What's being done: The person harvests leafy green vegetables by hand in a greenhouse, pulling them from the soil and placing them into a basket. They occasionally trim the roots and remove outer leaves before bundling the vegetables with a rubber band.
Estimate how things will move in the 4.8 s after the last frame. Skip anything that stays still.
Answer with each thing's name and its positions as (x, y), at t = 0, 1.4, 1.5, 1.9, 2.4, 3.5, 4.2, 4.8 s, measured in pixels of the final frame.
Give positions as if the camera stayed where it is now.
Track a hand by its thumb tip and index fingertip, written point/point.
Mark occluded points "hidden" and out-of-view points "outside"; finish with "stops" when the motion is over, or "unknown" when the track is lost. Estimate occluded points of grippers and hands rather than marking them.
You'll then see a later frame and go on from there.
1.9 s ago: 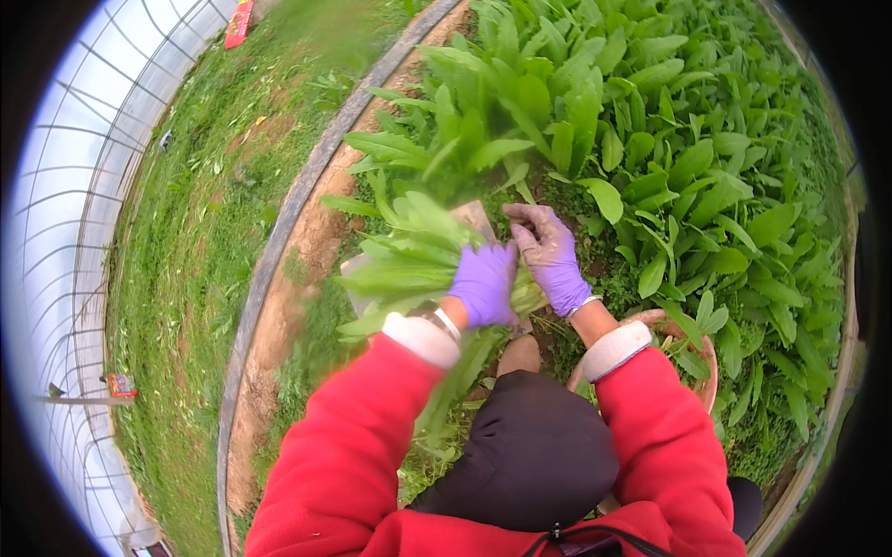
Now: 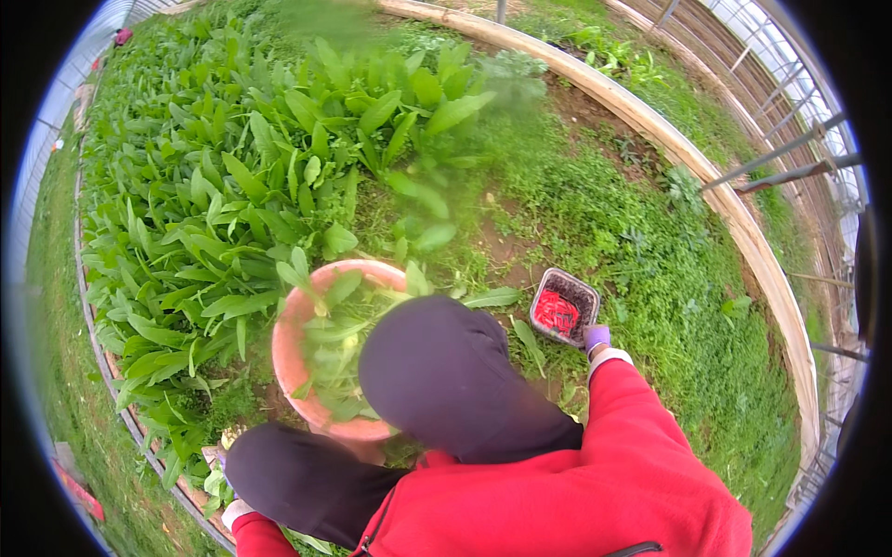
large bundle of leafy greens: (230, 480) (267, 468) (267, 469) (267, 465) (247, 474) (250, 473) (245, 472) (240, 474)
small plastic tub of red rubber bands: (563, 306) (460, 243) (459, 244) (445, 251) stops
red rubber band: hidden hidden hidden hidden (228, 287) (219, 443) (213, 412) (242, 427)
left hand: (251, 448)/(212, 444) (271, 456)/(225, 442) (271, 456)/(223, 442) (272, 452)/(222, 440) (277, 442)/(227, 433) (279, 440)/(231, 423) (274, 438)/(227, 425) (264, 436)/(227, 427)
right hand: (574, 321)/(576, 326) (469, 244)/(465, 241) (469, 239)/(465, 237) (477, 221)/(474, 219) (228, 291)/(232, 294) (218, 439)/(213, 442) (202, 396)/(205, 395) (277, 443)/(273, 437)

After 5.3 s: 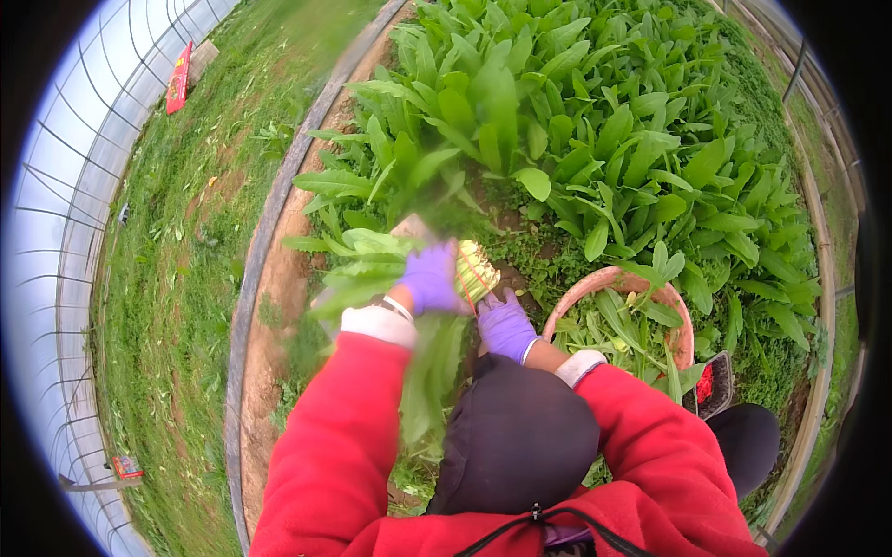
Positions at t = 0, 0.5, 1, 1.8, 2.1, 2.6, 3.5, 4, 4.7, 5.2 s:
large bundle of leafy greens: (397, 278) (399, 275) (400, 275) (412, 253) (407, 257) (411, 260) (418, 268) (308, 358) (299, 416) (371, 514)
red rubber band: (472, 274) (483, 305) (478, 284) (468, 249) (470, 255) (470, 255) (439, 262) (307, 284) hidden hidden
left hand: (471, 310)/(449, 238) (472, 308)/(447, 242) (469, 307)/(449, 245) (476, 278)/(451, 209) (471, 288)/(455, 224) (470, 283)/(453, 220) (456, 279)/(420, 205) (277, 328)/(262, 240) (294, 377)/(269, 329) (368, 503)/(360, 496)
right hand: (484, 326)/(482, 314) (505, 293)/(492, 272) (471, 291)/(468, 259) (490, 263)/(481, 251) (472, 256)/(460, 245) (495, 270)/(487, 259) (472, 274)/(463, 250) (325, 361)/(283, 182) (384, 279)/(388, 222) (387, 336)/(382, 307)

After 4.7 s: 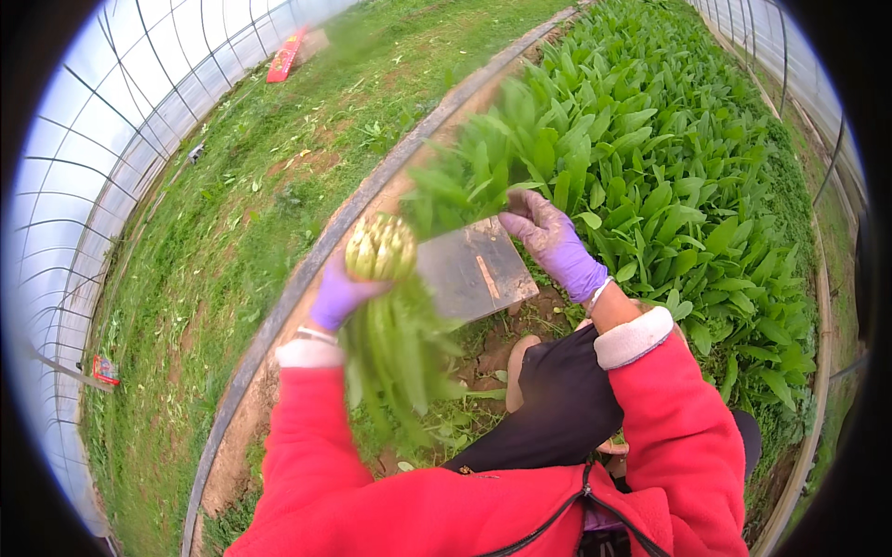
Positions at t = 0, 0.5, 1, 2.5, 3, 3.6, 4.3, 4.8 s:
large bundle of leafy greens: (386, 313) (355, 482) (377, 484) hidden hidden hidden hidden hidden
leafy lettuce plant: hidden hidden hidden (688, 314) (697, 318) (717, 335) (692, 303) (669, 325)
left hand: (391, 287)/(379, 250) (356, 472)/(349, 464) (361, 411)/(352, 408) (684, 305)/(701, 271) (680, 298)/(700, 266) (676, 310)/(705, 276) (671, 306)/(677, 279) (658, 315)/(661, 304)
right hand: (500, 223)/(505, 197) (486, 264)/(484, 249) (649, 214)/(641, 198) (650, 318)/(651, 318) (655, 322)/(660, 323) (688, 337)/(693, 330) (677, 304)/(662, 300) (668, 310)/(673, 284)

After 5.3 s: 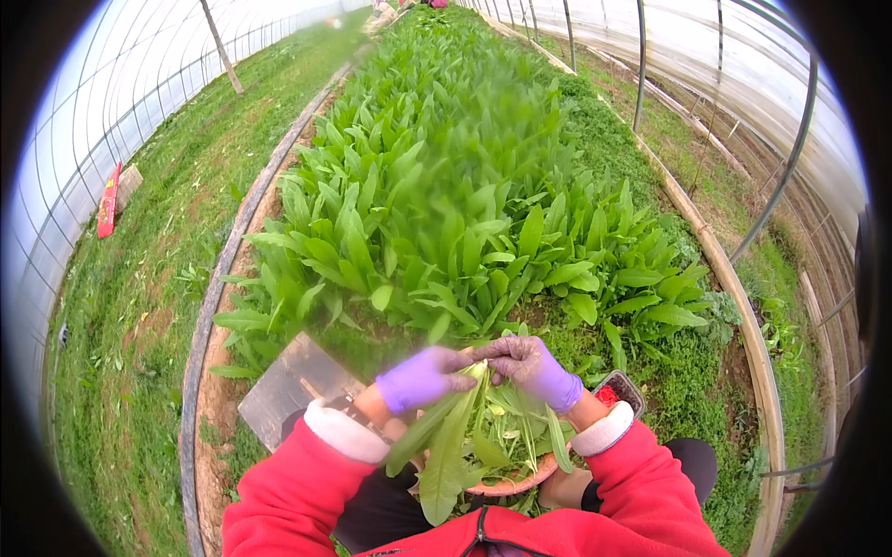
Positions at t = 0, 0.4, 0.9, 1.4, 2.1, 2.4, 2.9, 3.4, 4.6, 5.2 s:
leafy lettuce plant: (453, 418) (457, 392) (498, 368) (497, 383) (472, 376) (456, 377) (435, 357) (393, 321) (348, 294) (361, 338)
left hand: (475, 383)/(483, 368) (474, 357)/(466, 338) (469, 336)/(469, 325) (477, 347)/(483, 333) (475, 347)/(481, 329) (466, 337)/(473, 322) (447, 343)/(441, 327) (384, 350)/(390, 327) (412, 356)/(404, 325) (420, 348)/(422, 326)
right hand: (490, 366)/(473, 355) (504, 372)/(504, 346) (497, 364)/(493, 346) (497, 378)/(481, 365) (479, 354)/(470, 334) (482, 349)/(475, 339) (476, 387)/(471, 361) (443, 364)/(437, 358) (480, 347)/(481, 337) (484, 300)/(480, 292)

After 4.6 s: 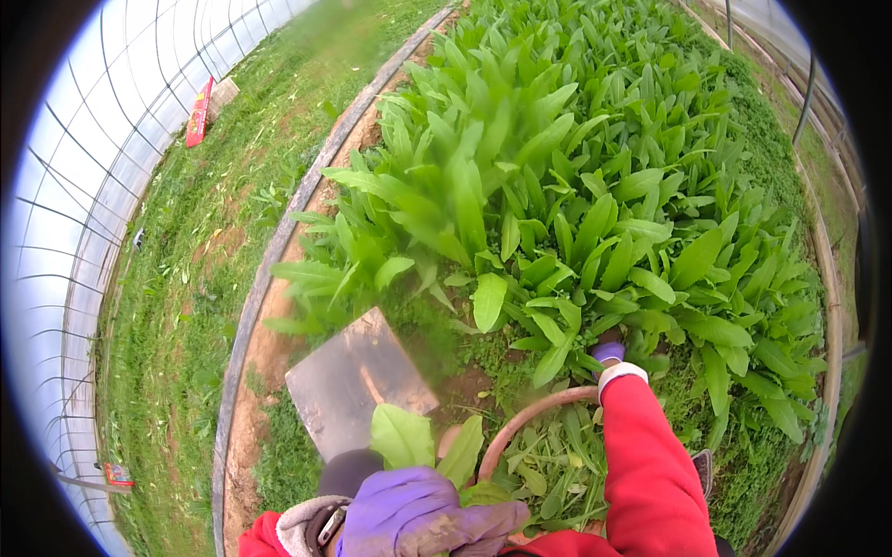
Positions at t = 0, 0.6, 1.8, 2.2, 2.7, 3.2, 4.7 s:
leafy lettuce plant: (418, 453) (428, 499) (508, 435) (542, 459) (536, 456) (521, 460) (486, 481)
leafy lettuce plant: (613, 323) (619, 339) (600, 463) (582, 483) (568, 471) (561, 478) (530, 500)
left hand: (499, 548)/(507, 521) (520, 504)/(536, 485) (583, 442)/(585, 388) (594, 464)/(601, 430) (575, 454)/(575, 427) (567, 458)/(592, 428) (539, 472)/(559, 455)
right hand: (582, 350)/(586, 337) (613, 326)/(611, 310) (666, 438)/(660, 407) (619, 452)/(615, 417) (603, 441)/(594, 418) (582, 460)/(594, 422) (565, 462)/(564, 450)

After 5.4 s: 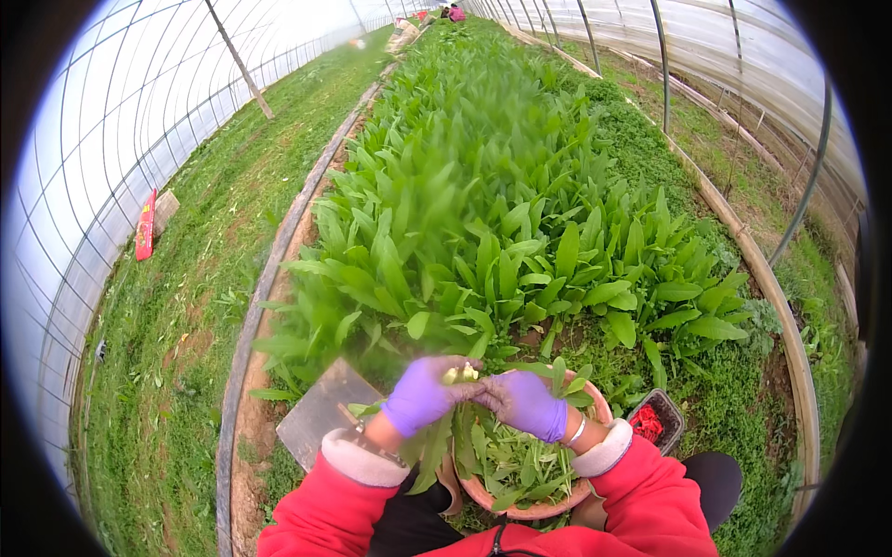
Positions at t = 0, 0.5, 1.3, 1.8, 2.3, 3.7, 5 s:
leafy lettuce plant: (440, 415) (434, 411) (411, 380) (364, 365) (344, 381) (343, 403) (466, 381)
leafy lettuce plant: hidden hidden hidden hidden hidden (462, 307) (521, 374)
left hand: (479, 388)/(474, 368) (467, 383)/(465, 365) (423, 411)/(426, 390) (373, 420)/(369, 391) (427, 393)/(425, 375) (401, 367)/(389, 348) (499, 346)/(496, 336)
right hand: (472, 401)/(471, 385) (497, 390)/(495, 399) (488, 391)/(483, 384) (468, 401)/(465, 395) (488, 358)/(484, 351) (483, 331)/(472, 321) (522, 364)/(521, 351)

